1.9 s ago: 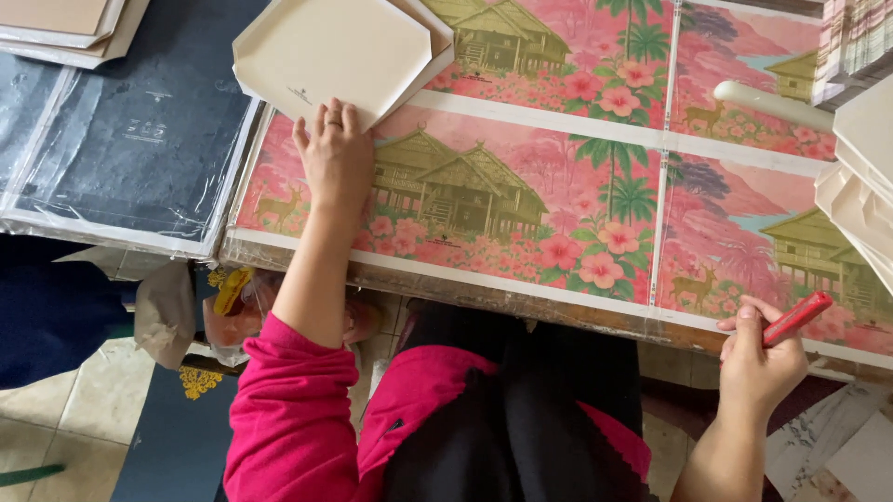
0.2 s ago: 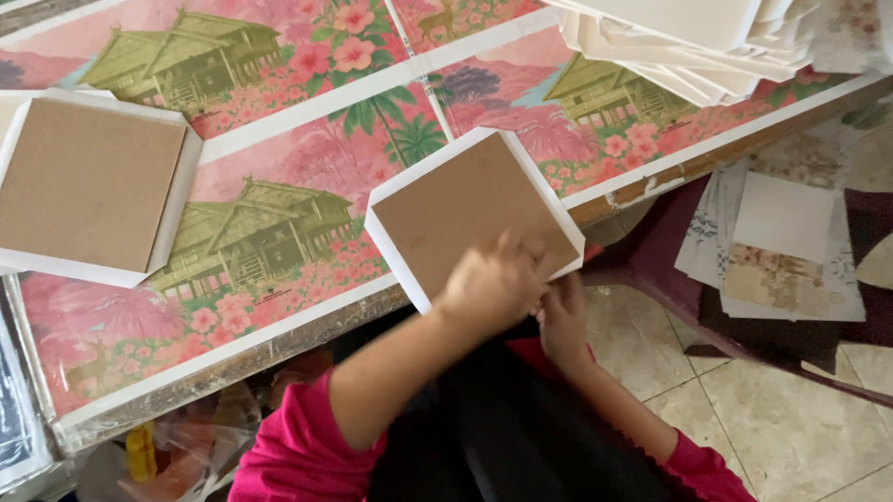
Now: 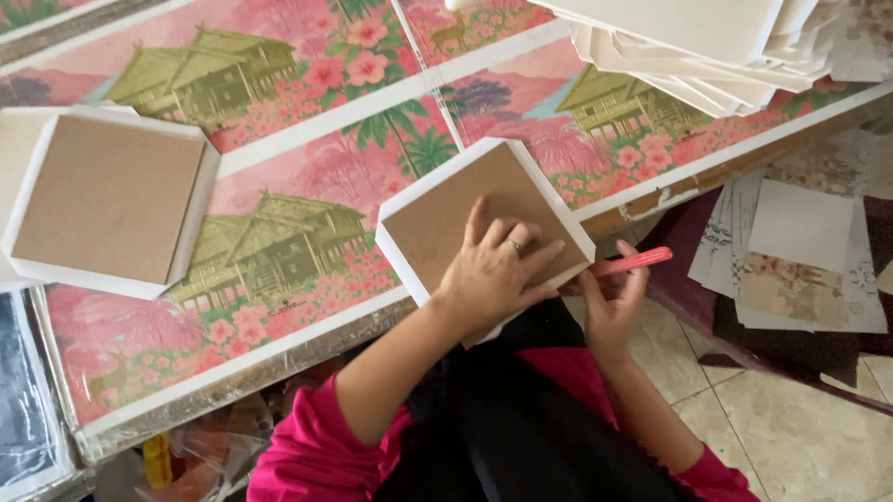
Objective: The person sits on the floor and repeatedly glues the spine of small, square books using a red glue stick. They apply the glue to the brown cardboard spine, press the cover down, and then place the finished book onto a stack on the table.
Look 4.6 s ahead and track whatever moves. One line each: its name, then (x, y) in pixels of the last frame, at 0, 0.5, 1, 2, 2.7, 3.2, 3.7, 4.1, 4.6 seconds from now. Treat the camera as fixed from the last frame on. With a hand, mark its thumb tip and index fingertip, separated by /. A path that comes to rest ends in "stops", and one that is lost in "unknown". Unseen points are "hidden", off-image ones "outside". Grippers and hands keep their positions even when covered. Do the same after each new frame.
red stick tool: (631, 261) (578, 281) (591, 272) (588, 225) (570, 215) (465, 272) (515, 319) (543, 345) (603, 269)
square cardboard cover with cream paper: (483, 237) (478, 229) (484, 219) (477, 183) (479, 177) (476, 187) (461, 212) (486, 238) (498, 229)
left hand: (555, 301)/(554, 250) (485, 323)/(494, 312) (489, 304)/(488, 294) (535, 232)/(552, 199) (473, 264)/(474, 233) (448, 203)/(443, 187) (506, 302)/(498, 261) (534, 281)/(533, 252) (569, 282)/(593, 246)
right hand: (584, 272)/(620, 246) (560, 265)/(564, 258) (558, 268)/(567, 263) (579, 252)/(586, 215) (557, 257)/(559, 226) (486, 298)/(477, 263) (504, 328)/(505, 319) (537, 298)/(525, 300) (584, 270)/(611, 253)

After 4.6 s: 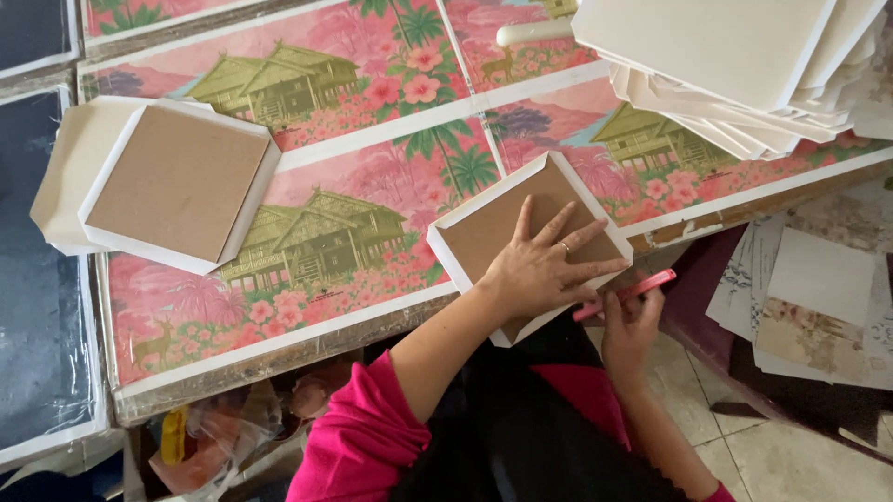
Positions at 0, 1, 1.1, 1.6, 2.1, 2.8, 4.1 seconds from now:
red stick tool: (627, 294) (543, 280) (579, 252) (503, 295) (560, 262) (639, 249) (555, 316)
square cardboard cover with cream paper: (530, 245) (507, 215) (505, 208) (507, 214) (511, 211) (506, 192) (516, 244)
left hand: (594, 301)/(620, 268) (531, 289)/(557, 240) (537, 291)/(558, 228) (497, 316)/(519, 244) (513, 274)/(524, 250) (406, 239)/(405, 220) (497, 314)/(493, 289)
right hand: (608, 293)/(635, 280) (550, 300)/(553, 262) (568, 289)/(576, 249) (523, 322)/(518, 289) (556, 293)/(553, 262) (635, 262)/(638, 242) (531, 315)/(538, 336)

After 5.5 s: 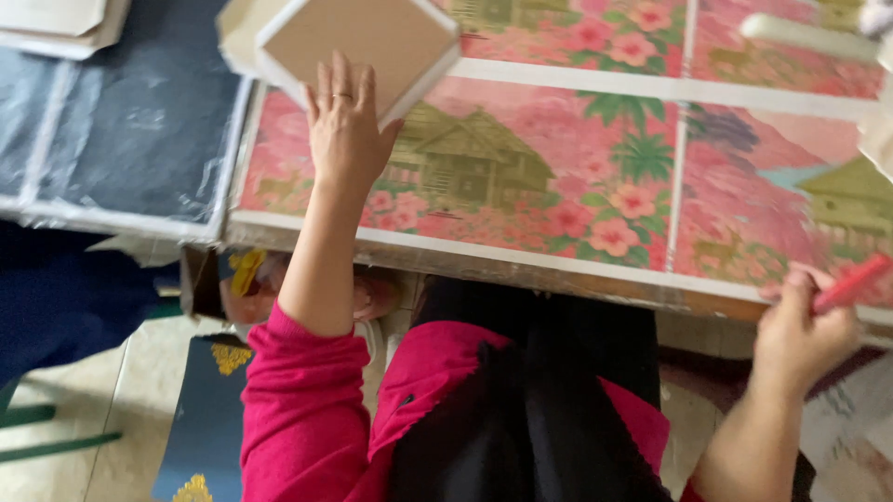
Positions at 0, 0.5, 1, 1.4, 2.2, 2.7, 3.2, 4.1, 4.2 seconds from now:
red stick tool: (851, 284) (807, 300) (786, 344) (770, 332) (754, 345) (833, 312) (771, 288) (658, 328) (712, 341)
square cardboard cover with cream paper: (357, 45) (535, 210) (469, 95) (481, 58) (653, 252) (665, 207) (671, 199) (673, 204) (679, 198)
left hand: (407, 118)/(377, 70) (514, 318)/(503, 272) (374, 151)/(349, 196) (378, 172)/(376, 162) (657, 309)/(665, 289) (697, 298)/(736, 267) (642, 296)/(666, 242) (631, 201)/(644, 158) (637, 226)/(637, 180)
right hand: (800, 272)/(792, 265) (782, 279)/(789, 266) (789, 332)/(782, 305) (768, 332)/(782, 291) (712, 321)/(721, 314) (795, 350)/(823, 324) (760, 317)/(783, 290) (645, 343)/(653, 325) (691, 356)/(693, 355)

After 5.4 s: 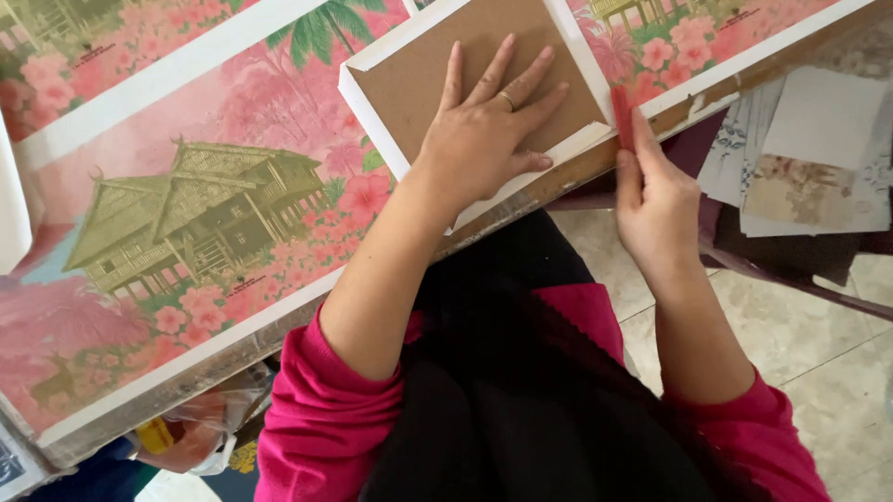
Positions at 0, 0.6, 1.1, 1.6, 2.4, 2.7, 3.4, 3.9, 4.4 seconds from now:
red stick tool: (624, 120) (530, 171) (704, 102) (588, 194) (836, 77) (700, 43) (631, 122) (693, 164) (569, 201)
square cardboard cover with cream paper: (474, 98) (456, 83) (495, 91) (376, 55) (536, 177) hidden hidden hidden hidden
square cardboard cover with cream paper: (10, 209) (10, 209) (10, 209) (10, 209) (10, 209) (10, 209) outside (436, 94) (469, 146)
left hand: (547, 169)/(565, 89) (448, 190)/(447, 150) (539, 199)/(530, 149) (322, 188)/(311, 167) (349, 223)/(363, 184) (401, 247)/(407, 226) outside (256, 68)/(238, 28) (513, 265)/(518, 244)
right hand: (621, 169)/(626, 122) (545, 210)/(536, 166) (694, 139)/(709, 98) (570, 213)/(573, 211) (702, 128)/(702, 135) (659, 39)/(623, 46) (585, 137)/(579, 131) (656, 187)/(671, 159) (575, 194)/(574, 176)

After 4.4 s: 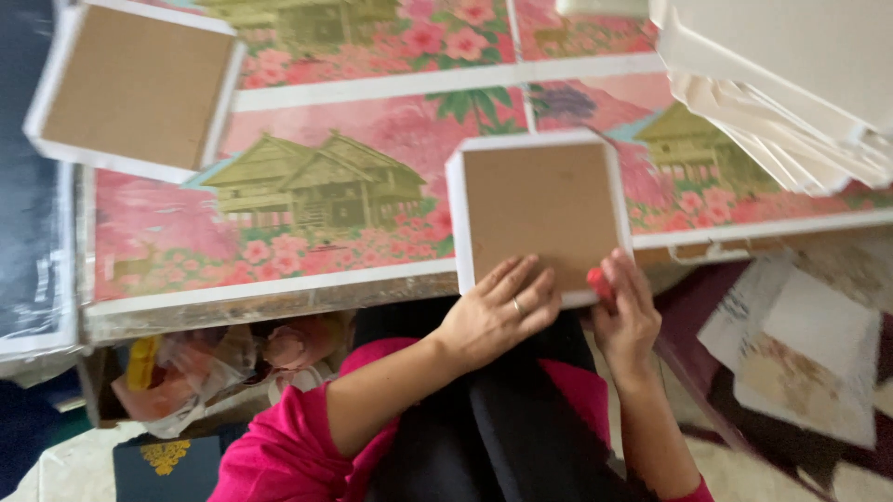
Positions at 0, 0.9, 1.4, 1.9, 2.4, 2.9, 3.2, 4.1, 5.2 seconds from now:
red stick tool: (601, 284) (628, 258) (609, 251) (583, 262) (564, 266) (575, 251) (596, 239) (598, 307) (612, 253)
square cardboard cover with cream paper: (539, 216) (530, 195) (529, 183) (520, 186) (519, 172) (516, 176) (519, 178) (538, 230) (552, 178)
left hand: (552, 306)/(561, 291) (549, 255)/(543, 258) (545, 245)/(547, 246) (511, 260)/(496, 264) (510, 255)/(502, 240) (494, 255)/(497, 224) (498, 257)/(494, 230) (544, 296)/(570, 282) (583, 234)/(609, 216)
right hand: (606, 282)/(612, 263) (604, 266)/(621, 246) (603, 286)/(609, 251) (586, 290)/(596, 266) (570, 294)/(572, 262) (575, 286)/(579, 251) (585, 275)/(591, 243) (604, 301)/(605, 287) (620, 273)/(631, 245)

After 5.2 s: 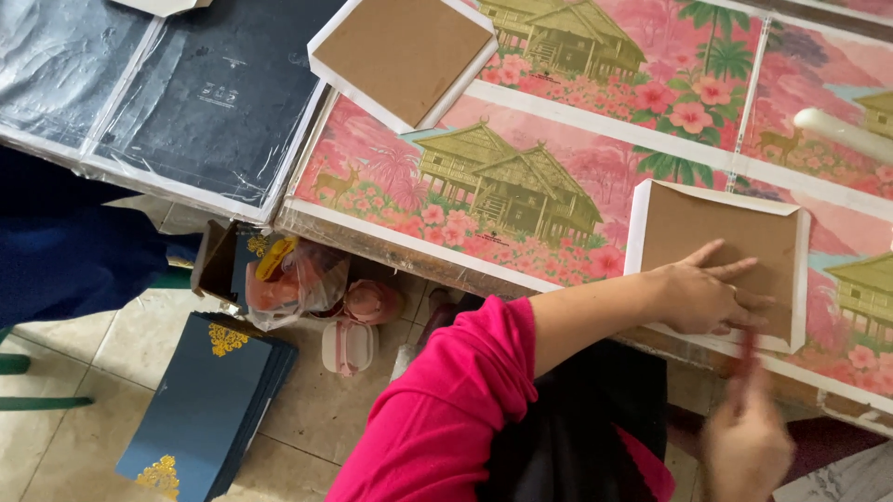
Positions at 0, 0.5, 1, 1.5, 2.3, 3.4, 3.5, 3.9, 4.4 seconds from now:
red stick tool: (746, 363) (698, 357) (817, 361) (811, 382) (765, 442) (766, 393) (777, 387) (811, 417) (840, 424)
square cardboard cover with cream paper: (719, 265) (718, 267) (730, 252) (780, 212) (725, 416) hidden hidden hidden outside
square cardboard cover with cream paper: (402, 53) (402, 53) (402, 53) (402, 53) (402, 53) (440, 71) (526, 121) (696, 274) (700, 156)
left hand: (727, 331)/(763, 326) (653, 318)/(680, 290) (699, 311)/(689, 296) (646, 252)/(660, 235) (729, 371)/(717, 367) (511, 163)/(496, 121) (553, 237)/(553, 196) (608, 283)/(613, 276) (632, 240)/(642, 220)
right hand: (747, 385)/(772, 364) (702, 371)/(717, 349) (795, 383)/(821, 366) (797, 401)/(814, 390) (783, 438)/(781, 427) (736, 371)/(729, 359) (756, 364)/(738, 358) (792, 392)/(781, 392) (775, 397)/(797, 397)

